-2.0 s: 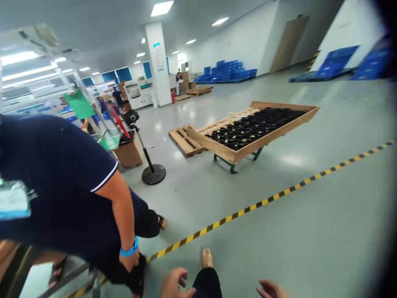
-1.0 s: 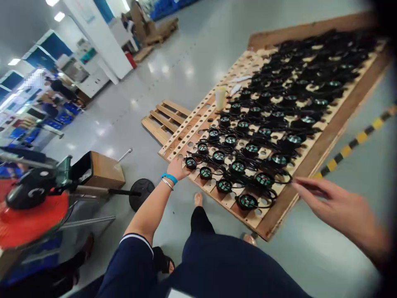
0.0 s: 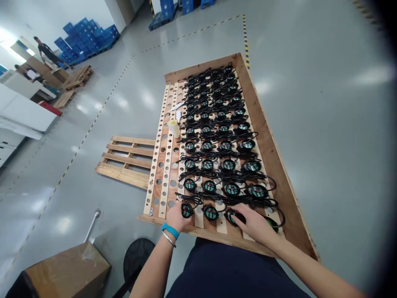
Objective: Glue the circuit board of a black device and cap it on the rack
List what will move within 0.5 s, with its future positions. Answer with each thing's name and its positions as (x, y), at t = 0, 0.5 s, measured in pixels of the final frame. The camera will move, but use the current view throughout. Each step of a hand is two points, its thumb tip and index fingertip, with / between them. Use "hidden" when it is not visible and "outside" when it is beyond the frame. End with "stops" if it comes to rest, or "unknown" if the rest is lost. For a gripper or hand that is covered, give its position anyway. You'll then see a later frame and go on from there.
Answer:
right hand: (234, 215)/(231, 211) (270, 166)/(270, 162)

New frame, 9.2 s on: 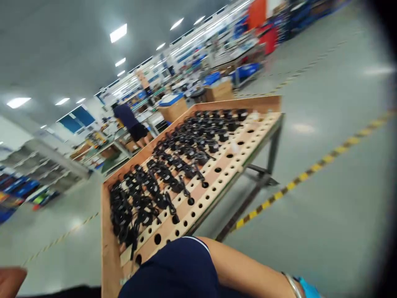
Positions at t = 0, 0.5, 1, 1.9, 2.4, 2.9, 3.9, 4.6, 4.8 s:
black device with circuit board and cord: hidden hidden (191, 285) (69, 258) (79, 222) (99, 169) (149, 156) (155, 157) (156, 157)

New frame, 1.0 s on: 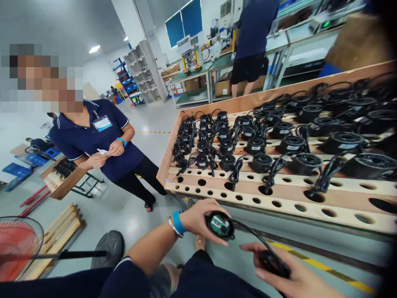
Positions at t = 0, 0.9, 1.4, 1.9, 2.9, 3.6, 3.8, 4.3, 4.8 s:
black device with circuit board and cord: (220, 224) (148, 141) (157, 125) (187, 88) (250, 99) (256, 105) stops
left hand: (231, 253)/(231, 221) (154, 146)/(156, 140) (163, 130)/(167, 124) (192, 94)/(198, 88) (252, 111)/(270, 108) (254, 114)/(270, 119) (254, 112)/(268, 119) (259, 100)/(268, 104) (264, 99)/(262, 103)
right hand: (245, 260)/(235, 245) (150, 144)/(160, 148) (153, 129)/(165, 133) (181, 97)/(189, 102) (241, 100)/(239, 102) (253, 105)/(249, 106) (260, 108)/(256, 110) (257, 119)/(251, 124) (252, 101)/(254, 106)

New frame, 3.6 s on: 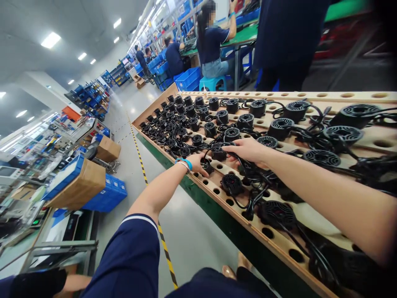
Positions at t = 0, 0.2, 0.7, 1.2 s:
left hand: (206, 177)/(206, 160) (205, 176)/(207, 162) (193, 172)/(194, 166) (193, 166)/(198, 166)
right hand: (222, 150)/(225, 153) (217, 149)/(218, 154) (219, 159)/(227, 163) (201, 173)/(201, 177)

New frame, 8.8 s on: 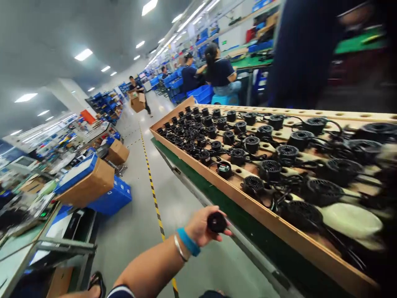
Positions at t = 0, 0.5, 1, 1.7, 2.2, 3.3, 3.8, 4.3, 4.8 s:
round black vented cap: hidden (197, 166) (201, 168) (206, 171) (207, 171) stops
white glue bottle: hidden hidden hidden (259, 163) (256, 162) (254, 160) stops

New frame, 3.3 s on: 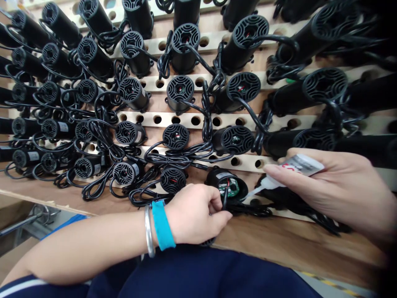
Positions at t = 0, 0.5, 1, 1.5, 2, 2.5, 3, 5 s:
black device with circuit board and cord: (226, 186) (227, 186) (228, 186) (227, 185) (230, 186) (231, 186) (229, 183) (309, 277)
round black vented cap: (207, 243) (201, 242) (201, 241) (204, 237) (197, 228) (196, 228) (181, 221) (362, 235)
white glue bottle: (292, 171) (279, 173) (290, 171) (304, 188) (323, 212) (319, 214) outside hidden
left hand: (232, 218)/(218, 218) (223, 215)/(215, 215) (224, 216)/(215, 216) (239, 220)/(222, 225) (241, 221)/(217, 218) (237, 219)/(215, 217) (218, 208)/(205, 204) (363, 225)/(310, 181)
right hand: (261, 167)/(290, 185) (255, 170)/(281, 186) (266, 166)/(289, 185) unknown

